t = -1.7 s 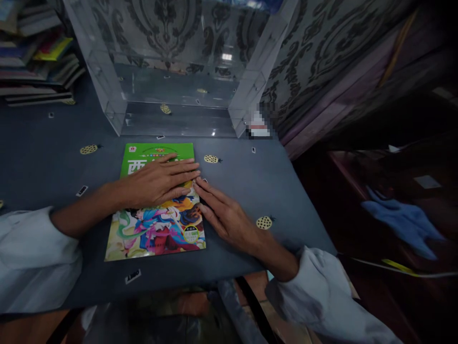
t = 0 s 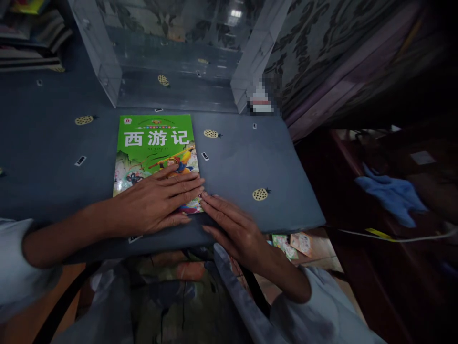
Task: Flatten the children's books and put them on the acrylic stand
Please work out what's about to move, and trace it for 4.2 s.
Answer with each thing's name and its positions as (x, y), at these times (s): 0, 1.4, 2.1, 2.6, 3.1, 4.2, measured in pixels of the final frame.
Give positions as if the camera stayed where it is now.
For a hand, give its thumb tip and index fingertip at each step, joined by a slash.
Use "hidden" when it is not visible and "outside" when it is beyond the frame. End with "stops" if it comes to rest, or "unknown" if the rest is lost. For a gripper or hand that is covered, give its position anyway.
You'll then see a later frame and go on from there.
left hand: (191, 219)/(205, 192) (167, 258)/(162, 215) (157, 267)/(153, 206) (148, 227)/(142, 183) (128, 156)/(136, 135) (141, 145)/(137, 122)
right hand: (207, 227)/(199, 198) (213, 224)/(195, 208) (206, 222)/(185, 207) (169, 242)/(154, 210) (131, 196)/(121, 174) (159, 136)/(172, 117)

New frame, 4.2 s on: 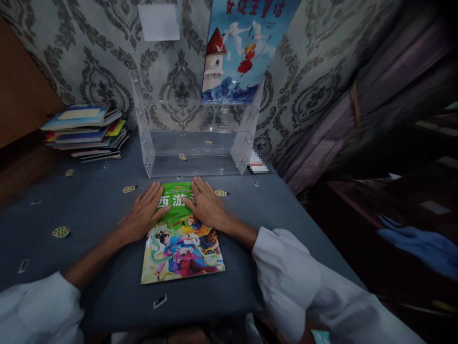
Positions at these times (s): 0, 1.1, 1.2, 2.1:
left hand: (167, 206)/(164, 188) (155, 339)/(164, 267) outside/(172, 271) (170, 259)/(171, 222)
right hand: (181, 198)/(190, 183) (209, 318)/(203, 262) (203, 320)/(198, 265) (201, 254)/(197, 225)

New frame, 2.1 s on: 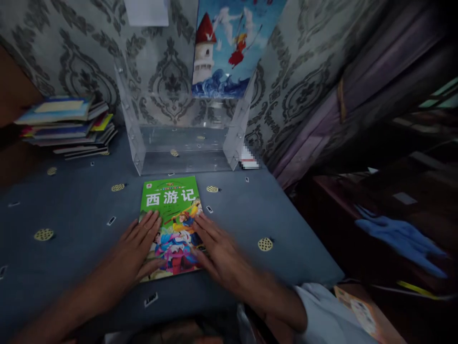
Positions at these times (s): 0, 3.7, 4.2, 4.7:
green Journey to the West book: (172, 223) (237, 40) (225, 70) (221, 82)
left hand: (161, 257)/(161, 220) (199, 52)/(195, 8) unknown

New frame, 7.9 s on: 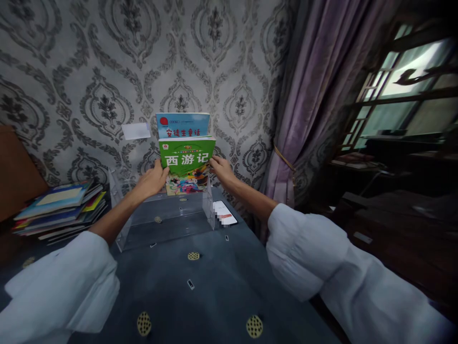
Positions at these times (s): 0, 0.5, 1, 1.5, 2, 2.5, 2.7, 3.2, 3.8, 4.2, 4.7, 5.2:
blue book with cream text panel: (56, 198) (56, 198) (55, 198) (54, 198) (46, 214) (51, 313) (53, 313) (78, 343) (164, 306) stops
left hand: (167, 168)/(163, 163) (158, 190)/(157, 177) (75, 209)/(67, 198) (65, 203)/(75, 197) (51, 227)/(63, 222) (64, 289)/(69, 274) (58, 277)/(59, 263) (88, 299)/(95, 274) (161, 275)/(158, 255) (155, 274)/(155, 256) (156, 275)/(155, 257) (169, 279)/(172, 252)
right hand: (207, 158)/(202, 158) (211, 178)/(207, 176) (179, 257)/(170, 256) (176, 259)/(170, 261) (175, 259)/(169, 264) (174, 260)/(168, 265) (174, 261)/(168, 265) (174, 263)/(167, 266) (184, 262)/(177, 254) (161, 278)/(153, 265) (178, 266)/(173, 250) (185, 250)/(178, 237)

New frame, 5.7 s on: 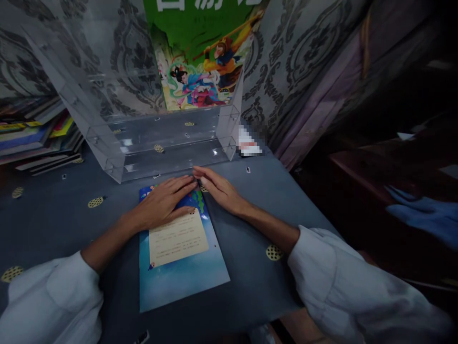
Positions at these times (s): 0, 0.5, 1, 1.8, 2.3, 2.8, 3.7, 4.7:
left hand: (196, 210)/(199, 184) (196, 207)/(204, 191) (196, 208)/(204, 192) (196, 212)/(207, 201) (195, 214)/(206, 200) (196, 216)/(207, 199) (200, 222)/(207, 201) (199, 222)/(205, 206)
right hand: (201, 179)/(190, 168) (200, 185)/(189, 176) (198, 187)/(187, 181) (199, 184)/(188, 182) (201, 184)/(190, 181) (201, 185)/(192, 187) (200, 192)/(188, 186) (198, 194)/(187, 185)

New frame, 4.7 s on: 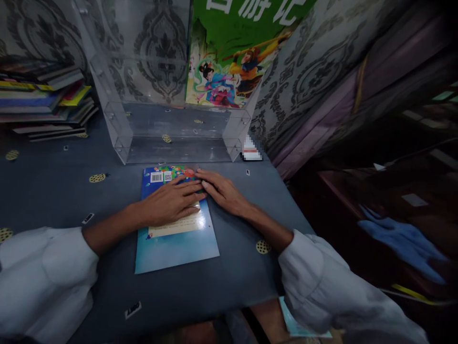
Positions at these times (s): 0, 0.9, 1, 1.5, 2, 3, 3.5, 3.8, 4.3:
left hand: (200, 210)/(206, 197) (202, 222)/(211, 205) (203, 224)/(212, 208) (207, 230)/(216, 216) (208, 235)/(215, 220) (213, 242)/(217, 229) (213, 267)/(218, 244) (210, 279)/(218, 254) (204, 229)/(210, 215)
right hand: (202, 184)/(192, 174) (209, 194)/(197, 186) (211, 194)/(198, 187) (213, 194)/(200, 191) (213, 194)/(203, 200) (212, 197)/(207, 207) (217, 217)/(205, 213) (221, 239)/(206, 232) (222, 229)/(206, 218)

